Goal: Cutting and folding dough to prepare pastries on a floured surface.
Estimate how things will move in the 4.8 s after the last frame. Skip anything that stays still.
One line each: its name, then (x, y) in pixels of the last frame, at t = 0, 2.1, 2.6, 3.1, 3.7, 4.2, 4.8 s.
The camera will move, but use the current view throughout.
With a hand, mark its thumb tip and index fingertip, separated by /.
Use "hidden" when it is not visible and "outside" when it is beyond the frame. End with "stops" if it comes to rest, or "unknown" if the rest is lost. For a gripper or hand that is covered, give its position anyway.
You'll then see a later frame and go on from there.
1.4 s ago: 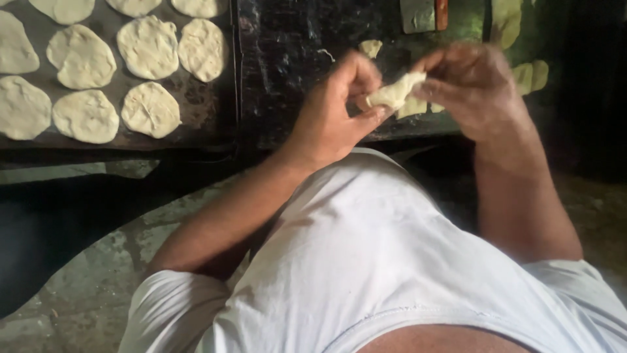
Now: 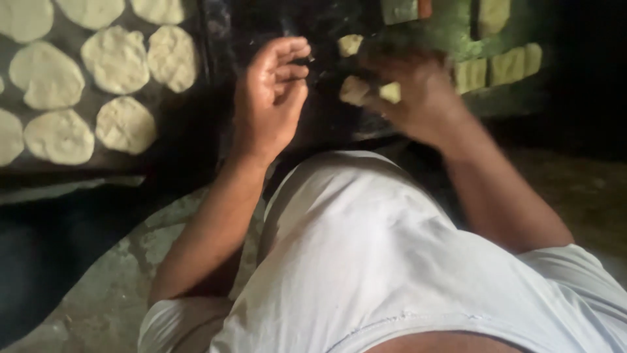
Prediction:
square dough piece: (390, 93) (390, 93) (390, 93) (390, 93) (384, 103) (337, 55) (358, 66)
small dough lump: (350, 44) (350, 44) (350, 44) (350, 44) (350, 44) (372, 62) (401, 119)
left hand: (302, 80)/(303, 41) (301, 97)/(300, 87) (303, 104)/(300, 94) (302, 94)/(299, 85) (362, 129)/(358, 83) (344, 66)/(335, 49) (354, 73)/(358, 63)

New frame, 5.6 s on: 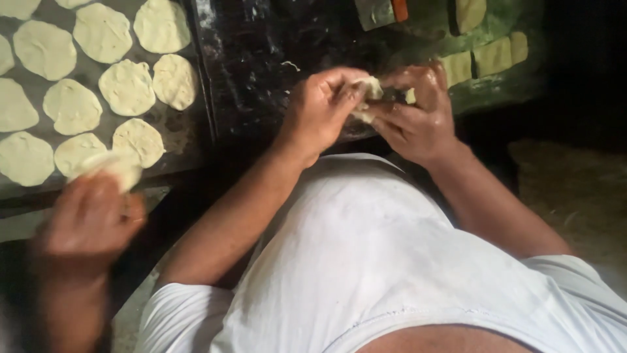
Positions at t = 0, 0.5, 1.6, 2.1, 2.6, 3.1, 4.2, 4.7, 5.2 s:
square dough piece: (367, 96) (387, 91) (326, 105) (338, 93) (361, 104) (379, 65) (581, 50) hidden hidden
left hand: (360, 85)/(367, 82) (376, 105)/(360, 83) (326, 123)/(297, 65) (344, 99)/(347, 83) (354, 104)/(355, 91) (322, 82)/(310, 43) (321, 79)/(325, 63) (322, 80)/(327, 70) (308, 83)/(304, 83)
right hand: (367, 116)/(371, 100) (403, 83)/(403, 77) (355, 87)/(347, 60) (347, 118)/(347, 98) (366, 94)/(360, 77) (399, 48)/(395, 33) (613, 44)/(624, 29) (605, 38)/(610, 36) outside

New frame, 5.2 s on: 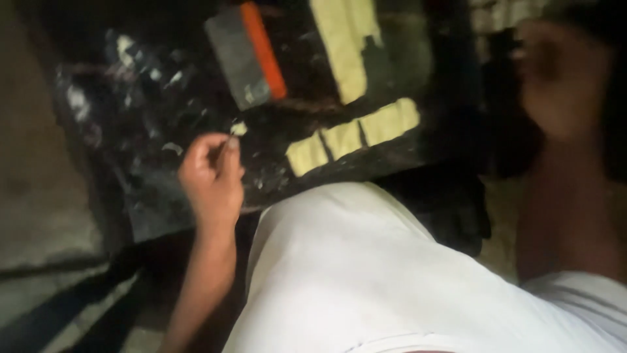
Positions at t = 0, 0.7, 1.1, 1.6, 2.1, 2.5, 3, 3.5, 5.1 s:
square dough piece: (307, 155) (294, 170) (181, 153) (236, 164) (237, 163) (246, 161) (227, 158) (244, 155) (515, 27)
tiny dough scrap: (238, 128) (238, 128) (259, 128) hidden hidden hidden hidden hidden hidden
thin ragged dough scrap: hidden hidden hidden hidden hidden hidden (215, 136) (195, 127) (195, 127)
left hand: (235, 142)/(232, 143) (272, 177)/(269, 163) (202, 156)/(201, 143) (249, 173)/(250, 154) (242, 152)/(248, 142) (259, 173)/(242, 168) (239, 160)/(223, 166) (257, 152)/(266, 136) (229, 121)/(218, 97)
right hand: (537, 50)/(518, 42) (312, 159)/(312, 151) (280, 125)/(280, 115) (249, 162)/(255, 146) (259, 171)/(252, 161) (270, 149)/(264, 135) (257, 140)/(248, 102) (265, 157)/(258, 150) (495, 54)/(517, 33)

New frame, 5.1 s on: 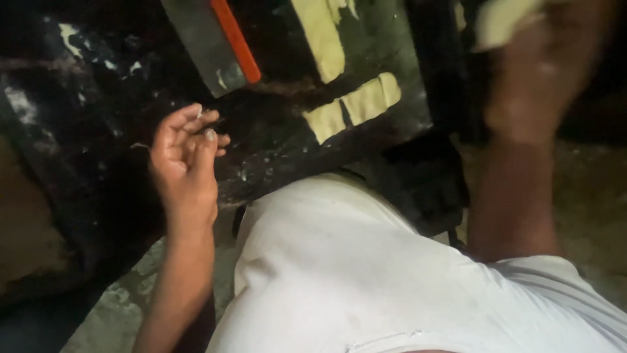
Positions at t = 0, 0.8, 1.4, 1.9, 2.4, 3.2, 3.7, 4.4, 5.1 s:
square dough piece: (325, 122) (325, 122) (309, 117) (232, 142) (186, 160) (199, 183) (200, 189) (208, 168) (255, 141)
left hand: (214, 132)/(200, 107) (219, 131)/(215, 123) (248, 132)/(243, 115) (254, 144)/(249, 135) (208, 159)/(205, 145) (236, 164)/(250, 155) (247, 170)/(239, 170) (248, 147)/(254, 130) (247, 147)/(204, 104)
right hand: (485, 47)/(508, 25) (499, 26)/(497, 20) (335, 113)/(334, 90) (354, 36)/(345, 28) unknown

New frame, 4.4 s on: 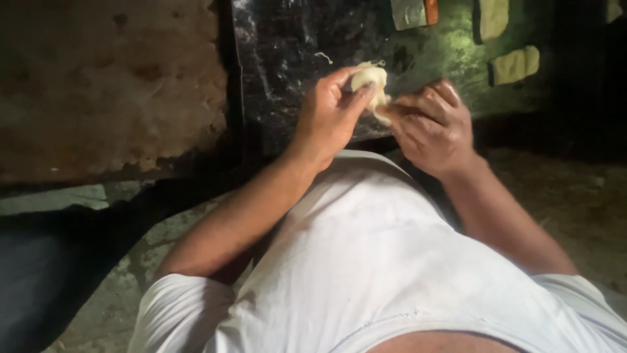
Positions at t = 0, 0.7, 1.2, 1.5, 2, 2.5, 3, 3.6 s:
square dough piece: (370, 86) (385, 87) (388, 78) (542, 39) hidden hidden hidden hidden
square dough piece: (508, 68) (508, 68) (508, 68) (508, 68) (508, 68) (508, 68) (508, 68) (488, 51)
left hand: (377, 90)/(382, 79) (366, 94)/(338, 43) (335, 75)/(335, 47) (338, 69)/(340, 46) (348, 66)/(358, 46) (352, 56)/(353, 40) (351, 58)/(349, 52) (384, 76)/(382, 65)
right hand: (387, 118)/(388, 108) (402, 73)/(403, 63) (395, 84)/(399, 63) (566, 42)/(579, 18) outside (618, 60)/outside outside/(626, 38) (477, 81)/(482, 57)

